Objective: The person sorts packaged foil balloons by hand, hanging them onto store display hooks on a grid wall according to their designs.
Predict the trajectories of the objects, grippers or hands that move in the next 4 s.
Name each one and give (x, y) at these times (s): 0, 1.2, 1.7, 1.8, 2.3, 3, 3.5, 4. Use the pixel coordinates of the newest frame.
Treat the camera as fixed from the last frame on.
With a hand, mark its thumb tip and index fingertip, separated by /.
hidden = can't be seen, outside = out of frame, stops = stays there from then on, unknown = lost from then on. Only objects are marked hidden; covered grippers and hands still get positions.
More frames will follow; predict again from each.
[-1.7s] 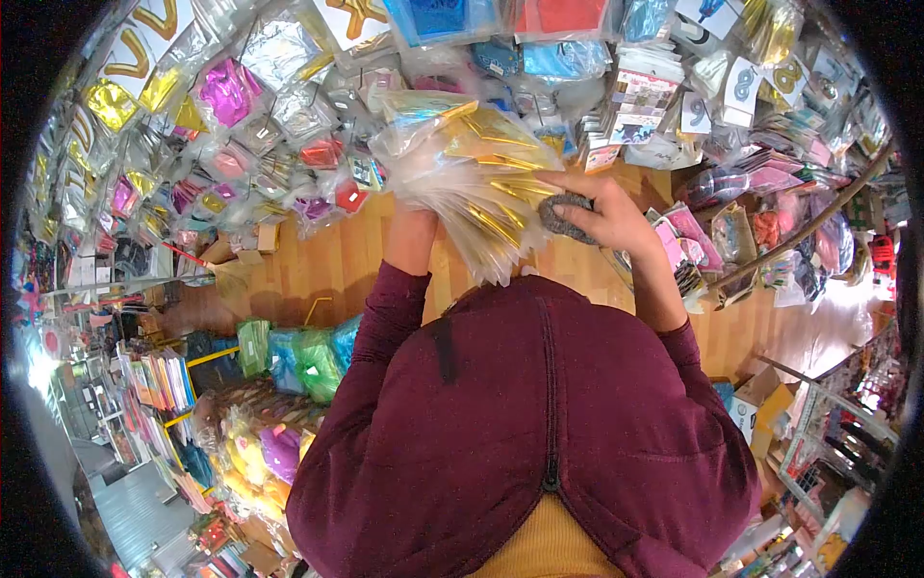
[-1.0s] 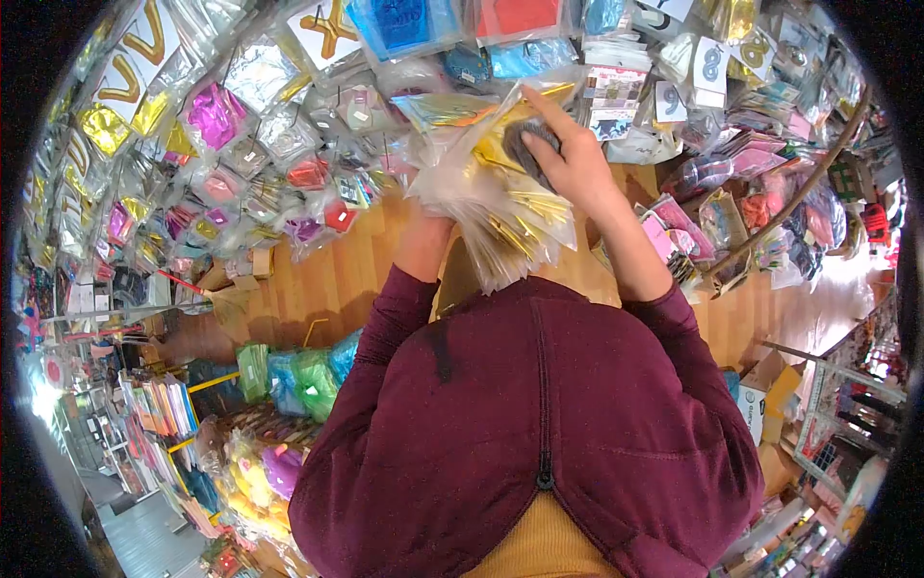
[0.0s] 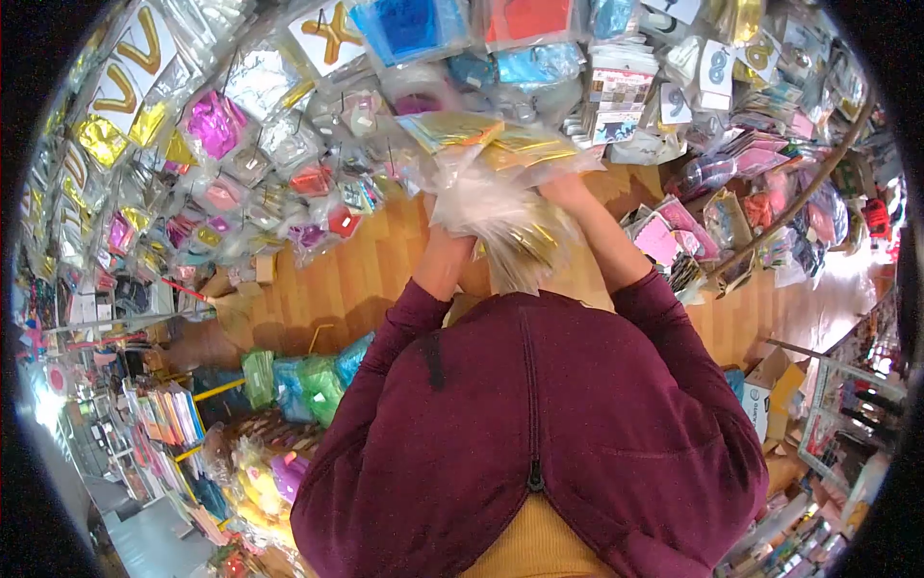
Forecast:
bundle of gold letter S balloon packets: (494, 185) (476, 190) (474, 192) (471, 190) (474, 192) (480, 180) (495, 164) (464, 159)
dark grey cleaning cloth: hidden (495, 129) hidden hidden hidden (490, 177) (486, 128) (514, 210)
right hand: (523, 168)/(515, 156) (505, 147)/(495, 119) (503, 169)/(494, 156) (500, 164)/(489, 151) (501, 176)/(491, 156) (490, 175)/(474, 153) (497, 130)/(488, 107) (527, 212)/(511, 192)

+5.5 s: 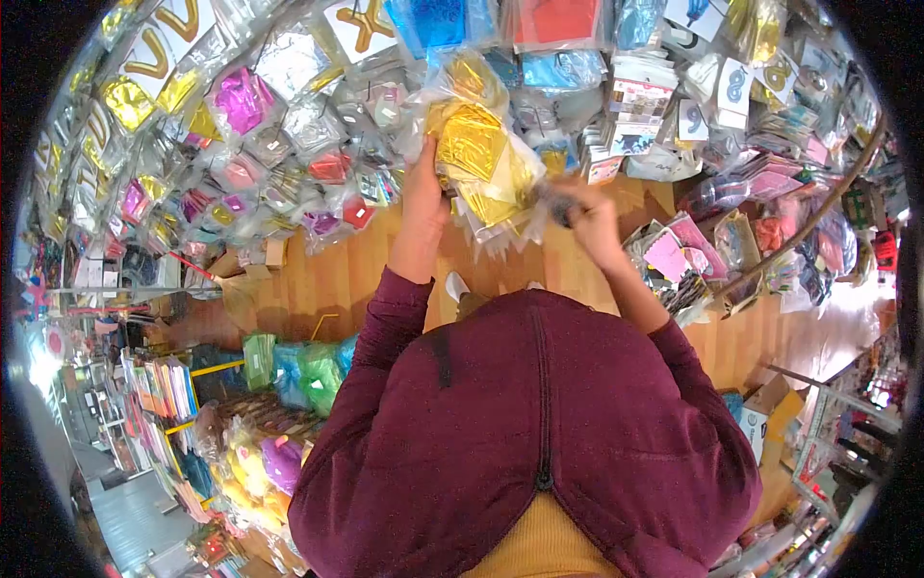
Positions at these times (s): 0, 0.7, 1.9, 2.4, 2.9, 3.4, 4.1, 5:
bundle of gold letter S balloon packets: (476, 156) (465, 114) (452, 129) (374, 158) (413, 147) (412, 159) (497, 152) (646, 179)
dark grey cleaning cloth: (559, 207) (572, 180) (604, 212) (527, 205) (485, 215) (434, 228) hidden (653, 259)
left hand: (428, 138)/(441, 130) (424, 118)/(432, 108) (410, 113)/(418, 111) (366, 137)/(373, 129) (410, 142)/(405, 128) (427, 156)/(428, 134) (497, 168)/(469, 106) (623, 148)/(643, 115)
right hand: (570, 209)/(557, 186) (579, 179)/(571, 163) (607, 193)/(608, 205) (530, 181)/(530, 184) (424, 190)/(428, 197) (418, 200)/(418, 212) (498, 222)/(496, 232) (643, 230)/(643, 245)

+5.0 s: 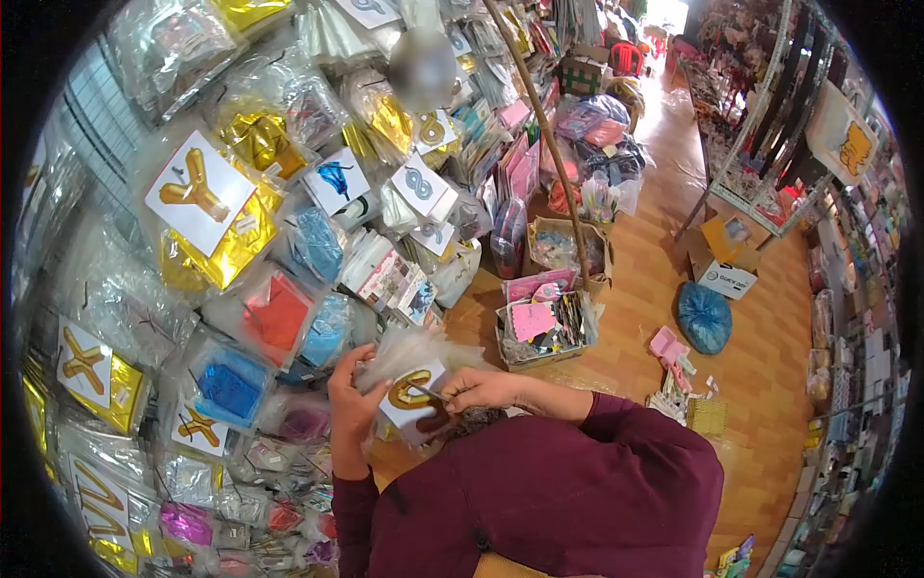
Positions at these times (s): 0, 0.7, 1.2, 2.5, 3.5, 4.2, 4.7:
bundle of gold letter S balloon packets: (416, 383) (425, 355) (422, 326) (424, 327) (417, 325) (428, 302) (425, 313)
dark grey cleaning cloth: (476, 415) (499, 379) (505, 347) (508, 369) (499, 356) stops
left hand: (386, 382)/(371, 350) (367, 352)/(377, 337) (372, 334)/(367, 309) (342, 335)/(345, 321) (372, 296)/(380, 273) (358, 323)/(349, 318) (376, 303)/(381, 268)
right hand: (449, 412)/(462, 415) (470, 374)/(478, 382) (482, 338)/(491, 352) (489, 366)/(501, 366) (474, 355)/(485, 351) (478, 339)/(492, 337) (476, 342)/(487, 346)

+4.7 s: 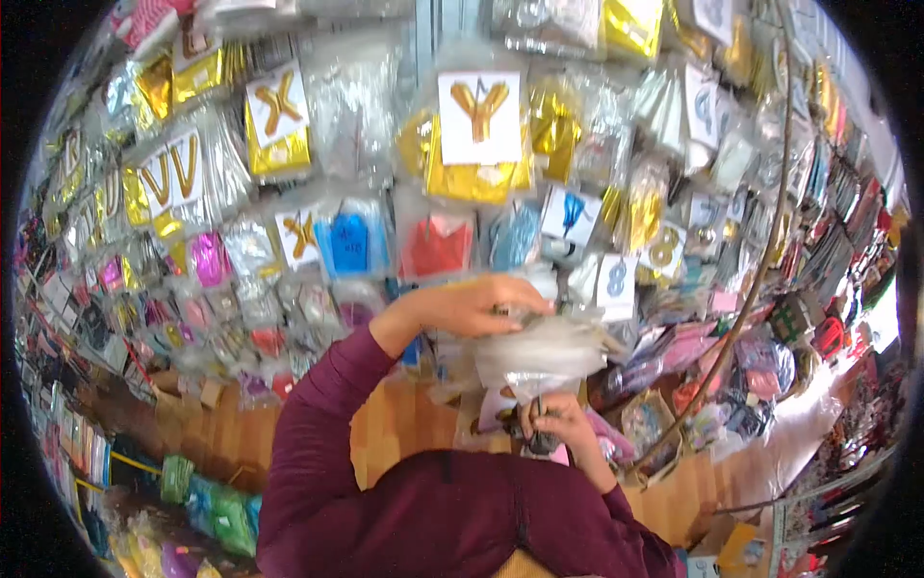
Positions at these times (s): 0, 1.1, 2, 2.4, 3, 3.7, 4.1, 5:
bundle of gold letter S balloon packets: (534, 368) (504, 319) (478, 69) outside outside outside outside outside
dark grey cleaning cloth: (540, 441) (535, 343) (567, 21) hidden hidden outside outside outside
left hand: (518, 326)/(545, 310) (488, 271)/(500, 260) (369, 247)/(404, 228) (306, 293)/(326, 293) (322, 340)/(324, 334) (324, 317)/(332, 322) (315, 318)/(323, 325) (319, 328)/(325, 334)
right hand: (537, 422)/(538, 433) (554, 308)/(536, 302) outside unknown

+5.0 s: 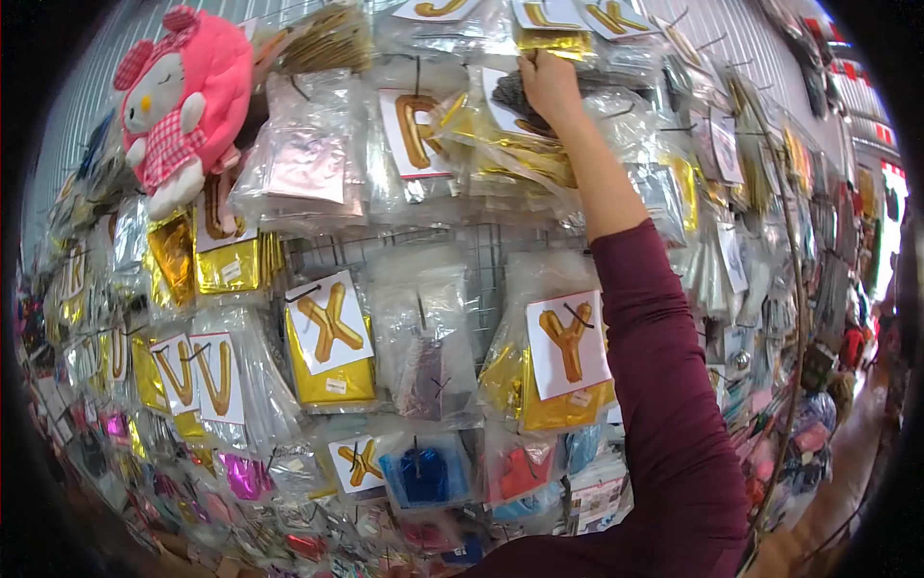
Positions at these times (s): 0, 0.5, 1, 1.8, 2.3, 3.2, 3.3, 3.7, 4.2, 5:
dark grey cleaning cloth: (515, 95) (516, 98) (526, 97) (608, 75) (633, 143) (658, 102) (681, 113) (765, 172) (729, 356) (644, 443)
bundle of silver-pink foil balloon packets: (640, 162) (640, 162) (640, 162) (640, 162) (650, 199) (674, 162) (691, 166) (735, 201) (715, 375) (632, 495)
left hand: (396, 556)/(401, 559) (402, 568)/(406, 571) outside outside outside outside outside outside (617, 515)/(592, 489) (613, 464)/(553, 420)
right hand: (517, 60)/(528, 62) (516, 64)/(528, 65) (523, 65)/(532, 67) (595, 42)/(599, 39) (618, 115)/(623, 111) (671, 73)/(669, 72) (698, 85)/(694, 82) (774, 155)/(769, 150) (732, 325)/(734, 322) (642, 410)/(632, 410)

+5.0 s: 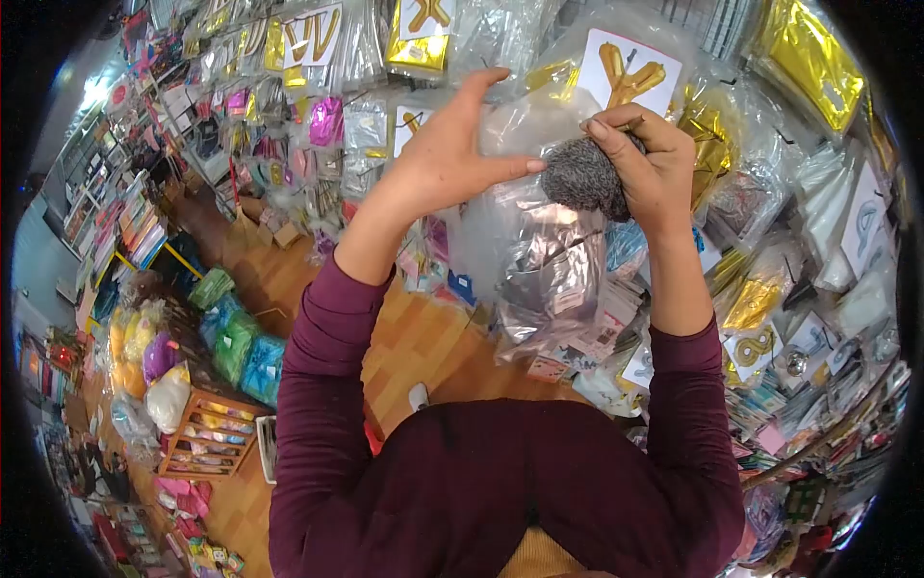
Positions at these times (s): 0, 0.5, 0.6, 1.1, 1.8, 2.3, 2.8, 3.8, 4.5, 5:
dark grey cleaning cloth: (585, 176) (565, 225) (547, 239) (504, 230) (435, 352) (380, 332) (385, 341) (435, 358) (368, 362) (492, 303)
bundle of silver-pink foil balloon packets: (541, 238) (538, 303) (535, 313) (494, 314) (432, 351) (467, 356) (453, 359) (396, 367) (418, 345) (430, 350)
left hand: (536, 167)/(503, 79) (525, 224)/(529, 195) (517, 246)/(524, 214) (453, 286)/(449, 269) (406, 332)/(419, 331) (398, 339)/(407, 328) (390, 351)/(401, 344) (362, 355)/(379, 354) (366, 345)/(381, 340) (363, 332)/(379, 328)
right hand: (596, 124)/(594, 126) (558, 172)/(565, 178) (536, 195)/(550, 201) (518, 200)/(519, 195) (444, 348)/(432, 328) (390, 342)/(390, 317) (397, 342)/(396, 320) (438, 361)/(441, 351) (382, 356)/(374, 333) (488, 314)/(490, 307)

